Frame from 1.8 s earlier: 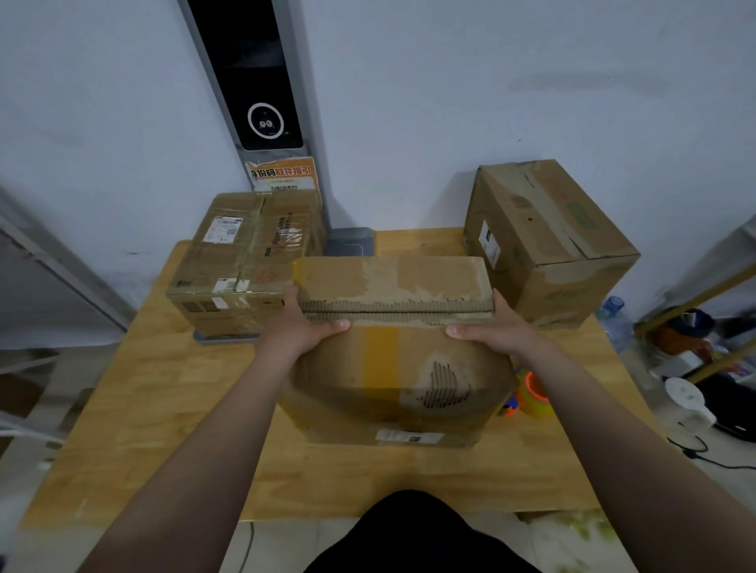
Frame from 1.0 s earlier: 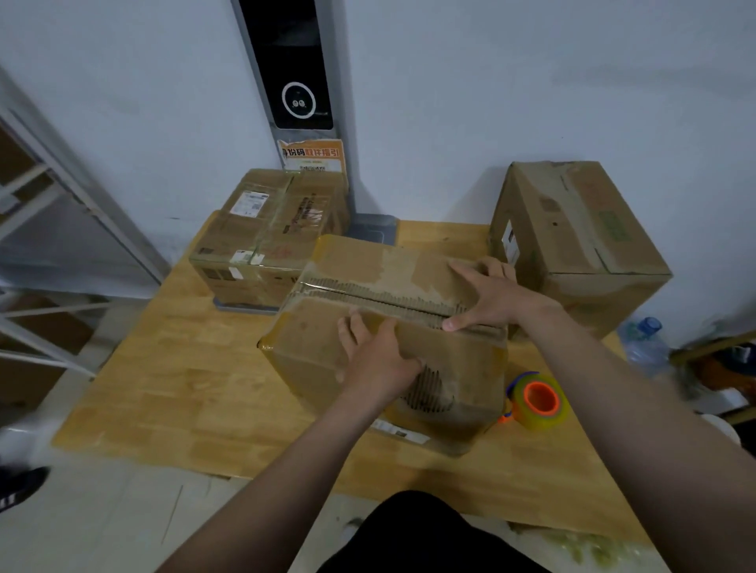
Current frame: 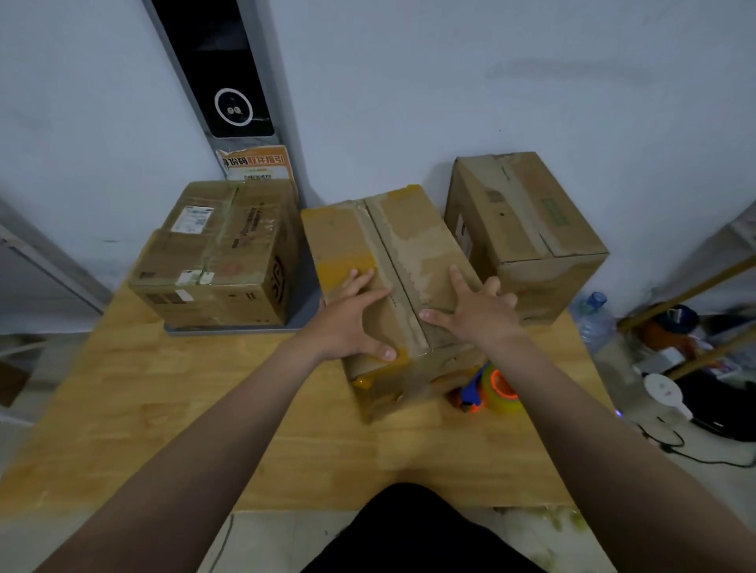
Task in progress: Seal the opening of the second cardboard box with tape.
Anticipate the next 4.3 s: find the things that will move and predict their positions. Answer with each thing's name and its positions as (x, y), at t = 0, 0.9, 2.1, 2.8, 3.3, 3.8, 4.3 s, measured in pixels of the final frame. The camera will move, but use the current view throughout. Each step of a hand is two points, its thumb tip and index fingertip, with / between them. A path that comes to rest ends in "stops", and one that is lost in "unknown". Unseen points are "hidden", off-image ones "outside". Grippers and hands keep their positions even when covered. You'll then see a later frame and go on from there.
blue and orange tape dispenser with tape roll: (495, 388) (495, 388) (500, 382) (547, 247) (468, 249) (422, 254) (411, 255)
left hand: (403, 358)/(393, 289) (409, 331)/(408, 289) (500, 289)/(486, 279) (524, 247)/(476, 235) (456, 262)/(439, 247) (329, 212)/(346, 217) (345, 204)/(360, 233)
right hand: (423, 307)/(461, 266) (438, 313)/(462, 285) (519, 382)/(520, 364) (553, 268)/(564, 227) (472, 242)/(477, 196) (439, 267)/(430, 209) (430, 264)/(422, 208)

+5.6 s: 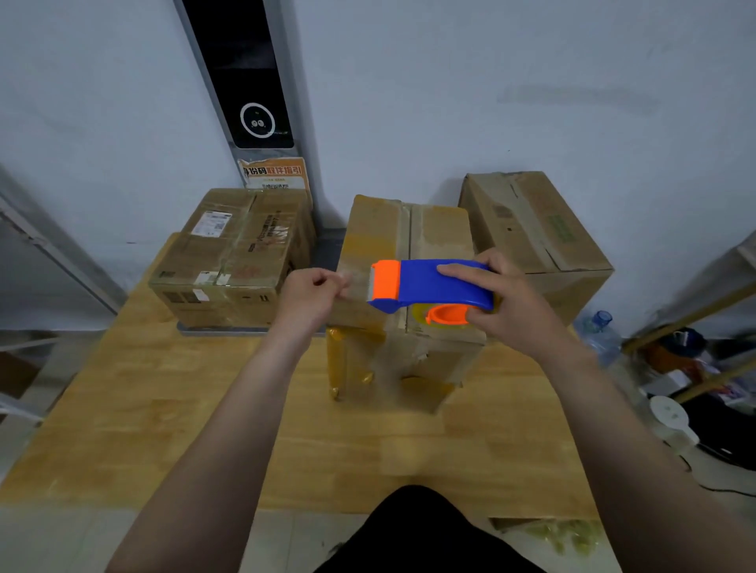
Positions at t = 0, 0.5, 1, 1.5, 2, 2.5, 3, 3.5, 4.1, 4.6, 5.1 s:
blue and orange tape dispenser with tape roll: (437, 292) (434, 328) (419, 324) (416, 323) (416, 321) (410, 317) (410, 314) (474, 323) (469, 325) stops
left hand: (342, 270)/(351, 285) (306, 312)/(314, 331) (305, 312)/(313, 327) (317, 315)/(326, 318) (335, 308)/(327, 301) (338, 314)/(329, 295) (345, 311)/(330, 291) (344, 308)/(332, 296) (362, 307)/(343, 280) (394, 322)/(351, 282) (346, 311)/(331, 298)
right hand: (468, 309)/(443, 265) (460, 344)/(436, 306) (436, 343)/(415, 306) (434, 340)/(411, 306) (436, 335)/(412, 304) (431, 328)/(405, 299) (437, 327)/(409, 291) (500, 338)/(476, 307) (494, 330)/(463, 307) (491, 329)/(464, 304) (492, 326)/(463, 299)

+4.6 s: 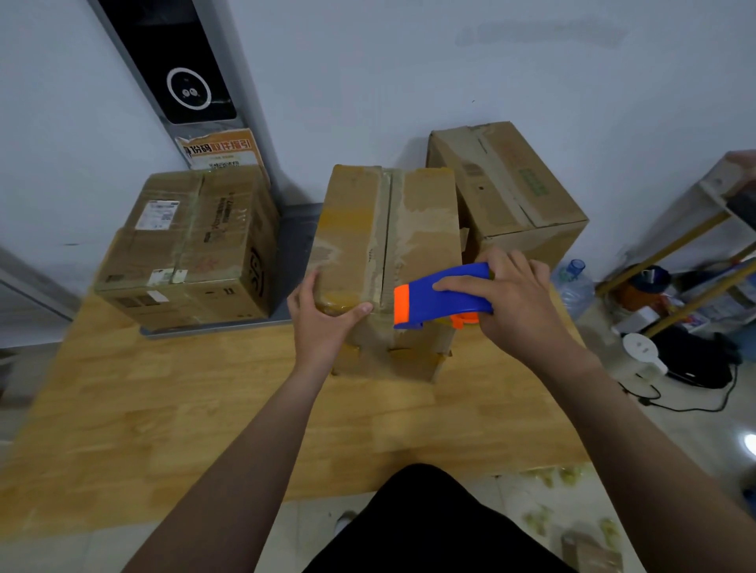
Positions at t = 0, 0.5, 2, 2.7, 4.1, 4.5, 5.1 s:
blue and orange tape dispenser with tape roll: (449, 298) (447, 295) (512, 303) (524, 305) (586, 301) (605, 307) (562, 315)
left hand: (370, 305)/(319, 266) (316, 299)/(299, 286) (397, 297)/(365, 252) (431, 300)/(391, 248) (482, 303)/(442, 249) stops
right hand: (472, 302)/(442, 278) (472, 298)/(440, 274) (531, 306)/(506, 284) (527, 325)/(516, 285) (579, 312)/(567, 276) (595, 314)/(576, 282) (554, 306)/(525, 283)

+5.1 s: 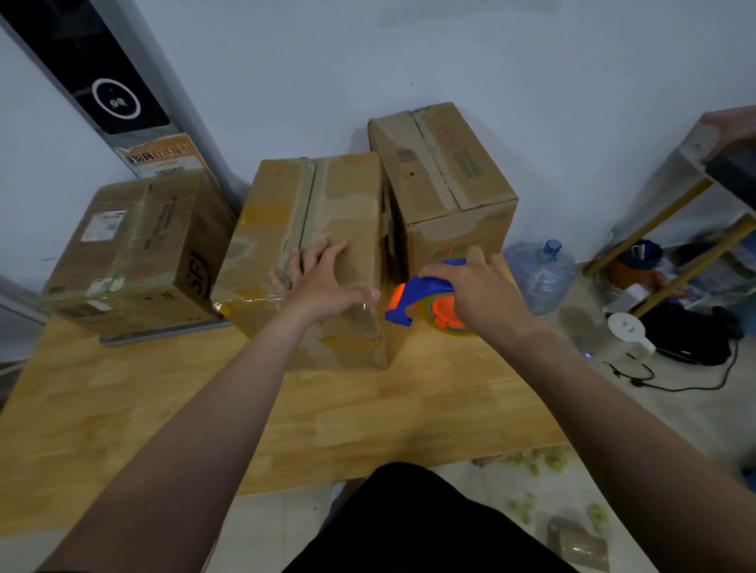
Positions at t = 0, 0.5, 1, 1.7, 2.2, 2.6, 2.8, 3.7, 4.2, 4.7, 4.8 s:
blue and orange tape dispenser with tape roll: (439, 301) (466, 347) (446, 376) (438, 368) stops
left hand: (380, 294)/(347, 240) (379, 292)/(348, 242) (377, 291)/(347, 241) (258, 284)/(274, 278) (244, 313)/(265, 288) (227, 313)/(230, 281) (237, 306)/(233, 277) (271, 270)/(248, 230) (279, 302)/(281, 241) (235, 311)/(263, 259) (232, 311)/(264, 257)
right hand: (453, 292)/(423, 269) (487, 345)/(462, 315) (457, 377)/(451, 355) (355, 266)/(343, 250) (270, 320)/(282, 289) (307, 325)/(342, 287) (307, 308)/(358, 277) (305, 246)/(314, 231) (280, 289)/(296, 242) (311, 299)/(305, 248) (317, 296)/(314, 250)

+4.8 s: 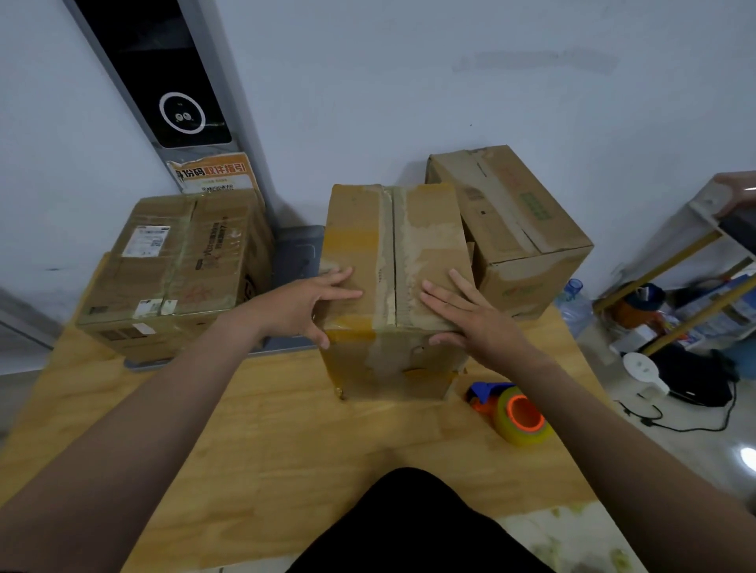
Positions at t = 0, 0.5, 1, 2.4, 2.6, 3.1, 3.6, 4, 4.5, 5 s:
cardboard box with yellow tape patches: (395, 284) (395, 284) (390, 277) (335, 360) (334, 393) (283, 465) (279, 465) (361, 463) (370, 459) (393, 316)
left hand: (328, 348)/(363, 292) (324, 343)/(361, 285) (347, 291)/(328, 257) (388, 455)/(352, 368) (336, 514)/(327, 406) (412, 545)/(345, 452) outside/(391, 512) outside outside/(242, 476) (365, 354)/(343, 317)
right hand: (431, 337)/(422, 288) (452, 310)/(464, 281) (452, 276)/(465, 262) (395, 324)/(416, 277) (407, 369)/(430, 327) (411, 491)/(411, 513) (356, 449)/(355, 396) (420, 511)/(438, 442) (416, 568)/(445, 482) (436, 360)/(453, 320)

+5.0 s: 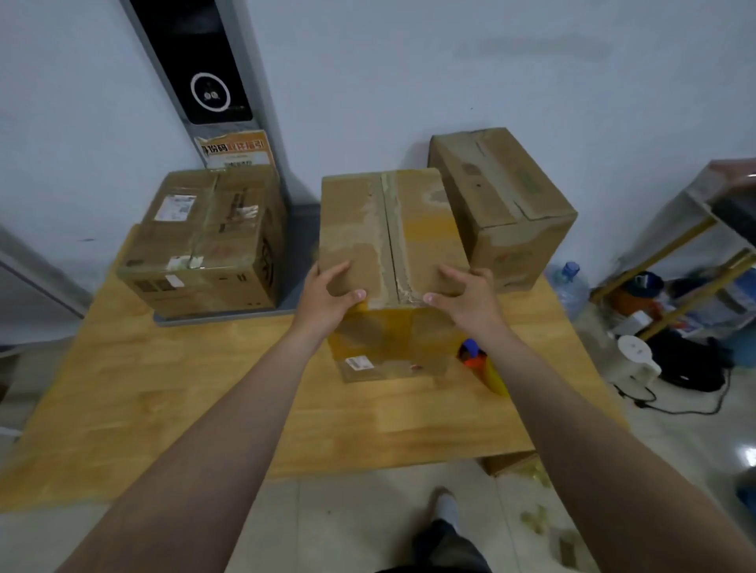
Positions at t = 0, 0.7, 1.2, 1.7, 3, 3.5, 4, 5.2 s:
cardboard box with yellow tape patches: (392, 267) (388, 235) stops
blue and orange tape dispenser with tape roll: (484, 366) (484, 366) (502, 364) (533, 250) (415, 188) (448, 208) (462, 224) (444, 237)
left hand: (366, 288)/(348, 260) (456, 230)/(461, 226) (462, 231)/(464, 232) (450, 207)/(457, 203) (354, 200)/(363, 202) (312, 218)/(320, 237) (297, 238)/(300, 249) (314, 263)/(310, 266)
right hand: (425, 295)/(443, 265) (498, 295)/(496, 294) (513, 355)/(504, 344) (539, 271)/(543, 236) (446, 208)/(431, 158) (473, 225)/(463, 181) (482, 237)/(473, 199) (469, 254)/(448, 213)

